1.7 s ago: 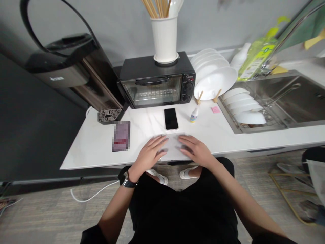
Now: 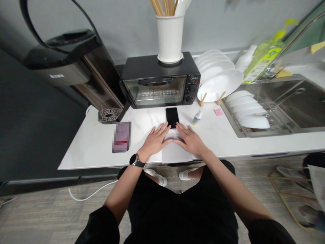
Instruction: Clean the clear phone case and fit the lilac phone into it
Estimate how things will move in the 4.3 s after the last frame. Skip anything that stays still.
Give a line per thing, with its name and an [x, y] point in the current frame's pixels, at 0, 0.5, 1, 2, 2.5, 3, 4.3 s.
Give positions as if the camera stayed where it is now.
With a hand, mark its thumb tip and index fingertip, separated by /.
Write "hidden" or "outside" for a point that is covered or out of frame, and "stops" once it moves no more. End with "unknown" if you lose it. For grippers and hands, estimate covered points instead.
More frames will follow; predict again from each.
small white spray bottle: [198, 117] [198, 117] [198, 117] [182, 148] [209, 131] [203, 126] [189, 140]
left hand: [173, 141]/[172, 126] [168, 154]/[169, 135] [169, 156]/[169, 134] [179, 147]/[173, 147] [160, 145]/[159, 153] [197, 115]/[197, 114] [172, 151]/[170, 133]
right hand: [173, 141]/[174, 125] [181, 152]/[180, 133] [180, 153]/[178, 134] [177, 152]/[180, 148] [202, 135]/[203, 130] [198, 126]/[199, 124] [187, 143]/[180, 131]

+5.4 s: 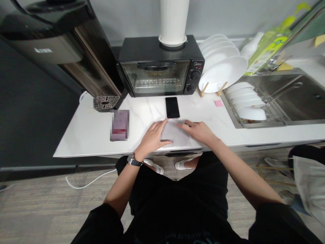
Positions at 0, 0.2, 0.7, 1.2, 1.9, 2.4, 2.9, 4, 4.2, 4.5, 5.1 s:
small white spray bottle: hidden hidden [200, 111] [207, 105] stops
lilac phone with black screen: [173, 107] [173, 107] [173, 107] [174, 103] [175, 103] [174, 103] [173, 102] [173, 96] [172, 96] [165, 91] [166, 94]
clear phone case: [173, 108] [173, 108] [173, 108] [173, 104] [174, 105] [173, 105] [173, 104] [174, 98] [174, 99] [174, 99] [175, 106]
left hand: [172, 143]/[168, 118] [172, 143]/[169, 119] [169, 128]/[164, 116] [179, 110]/[167, 104] [171, 114]/[169, 101] [169, 113]/[169, 101] [170, 112]/[168, 99] [175, 109]/[169, 90] [175, 106]/[169, 91] [170, 101]/[161, 85] [170, 104]/[164, 87]
right hand: [189, 128]/[177, 124] [187, 129]/[177, 122] [193, 113]/[195, 107] [199, 107]/[209, 99] [179, 92]/[173, 99] [180, 92]/[175, 101] unknown

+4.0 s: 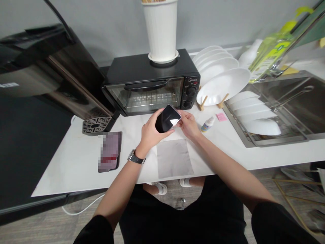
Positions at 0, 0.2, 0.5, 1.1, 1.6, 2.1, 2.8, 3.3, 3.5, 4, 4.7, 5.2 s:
grey cleaning cloth: [174, 158] [174, 158] [174, 158] [174, 158] [174, 158] [174, 158] [174, 158] [210, 156] [187, 150] [176, 149] [179, 148] [171, 155]
lilac phone with black screen: [168, 119] [166, 118] [158, 113] [160, 116] [167, 123] [167, 125] [162, 127] stops
clear phone case: [169, 120] [169, 121] [170, 121] [171, 130] [173, 129] [169, 129] [156, 152] [166, 153] [167, 154] [163, 154] [166, 154] [170, 152]
left hand: [172, 129]/[164, 109] [172, 127]/[164, 110] [165, 123]/[154, 104] [165, 125]/[158, 106] [170, 131]/[167, 116] [172, 134]/[170, 119] [156, 161]/[147, 143] [166, 166]/[158, 143] [168, 168]/[155, 140] [166, 163]/[156, 138] stops
right hand: [178, 111]/[174, 116] [177, 113]/[175, 116] [177, 112]/[176, 114] [183, 114]/[180, 117] [182, 114]/[178, 117] [179, 114]/[176, 117] [174, 144]/[173, 138] [214, 150]/[212, 149] [186, 148]/[183, 146] [164, 164]/[165, 148] [172, 162]/[177, 144] [168, 176]/[168, 158]

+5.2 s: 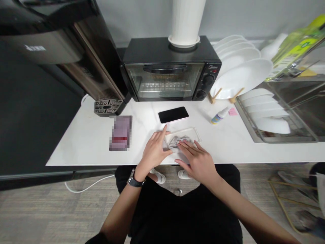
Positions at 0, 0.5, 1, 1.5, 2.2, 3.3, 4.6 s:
grey cleaning cloth: [179, 142] [180, 133] [174, 141] [180, 131] [185, 131] [184, 128] [171, 137]
right hand: [176, 159]/[177, 144] [170, 149]/[178, 133] [177, 159]/[175, 147] [172, 148]/[180, 132] [186, 146]/[189, 136] [182, 141]/[184, 132] [164, 159]/[167, 147]

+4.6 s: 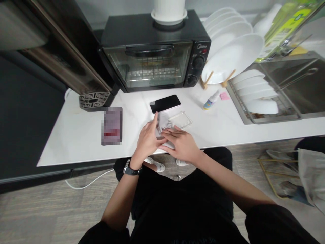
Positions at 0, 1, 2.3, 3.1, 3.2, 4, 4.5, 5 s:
grey cleaning cloth: [164, 127] [164, 126] [179, 117] [178, 117] [177, 118] [177, 118] [166, 123] [174, 119]
clear phone case: [176, 123] [176, 122] [170, 125] [169, 125] [169, 125] [169, 124] [177, 121] [169, 125]
right hand: [158, 149]/[160, 136] [162, 147]/[161, 136] [179, 132]/[181, 121] [178, 135]/[179, 123] [176, 131]/[179, 119] [178, 131]/[180, 122] [160, 148]/[162, 136] [175, 129]/[178, 120]

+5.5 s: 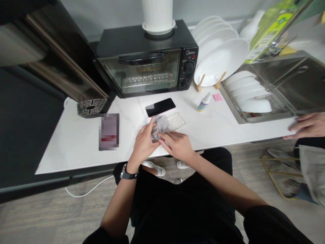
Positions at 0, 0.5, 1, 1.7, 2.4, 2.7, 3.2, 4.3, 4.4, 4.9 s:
grey cleaning cloth: [160, 126] [169, 125] [159, 127] [159, 127] [167, 124] [164, 129] [163, 124] [169, 125] [174, 122] [163, 129]
clear phone case: [173, 123] [167, 128] [172, 124] [172, 124] [169, 126] [173, 124] [171, 124] [166, 129] [164, 130] [174, 124]
right hand: [159, 142]/[157, 135] [169, 141]/[170, 128] [151, 151]/[154, 137] [151, 145]/[153, 131] [157, 140]/[161, 127] [163, 146]/[161, 138] [154, 140]/[159, 128] [171, 140]/[171, 132] [174, 134]/[175, 125] [159, 149]/[159, 139]

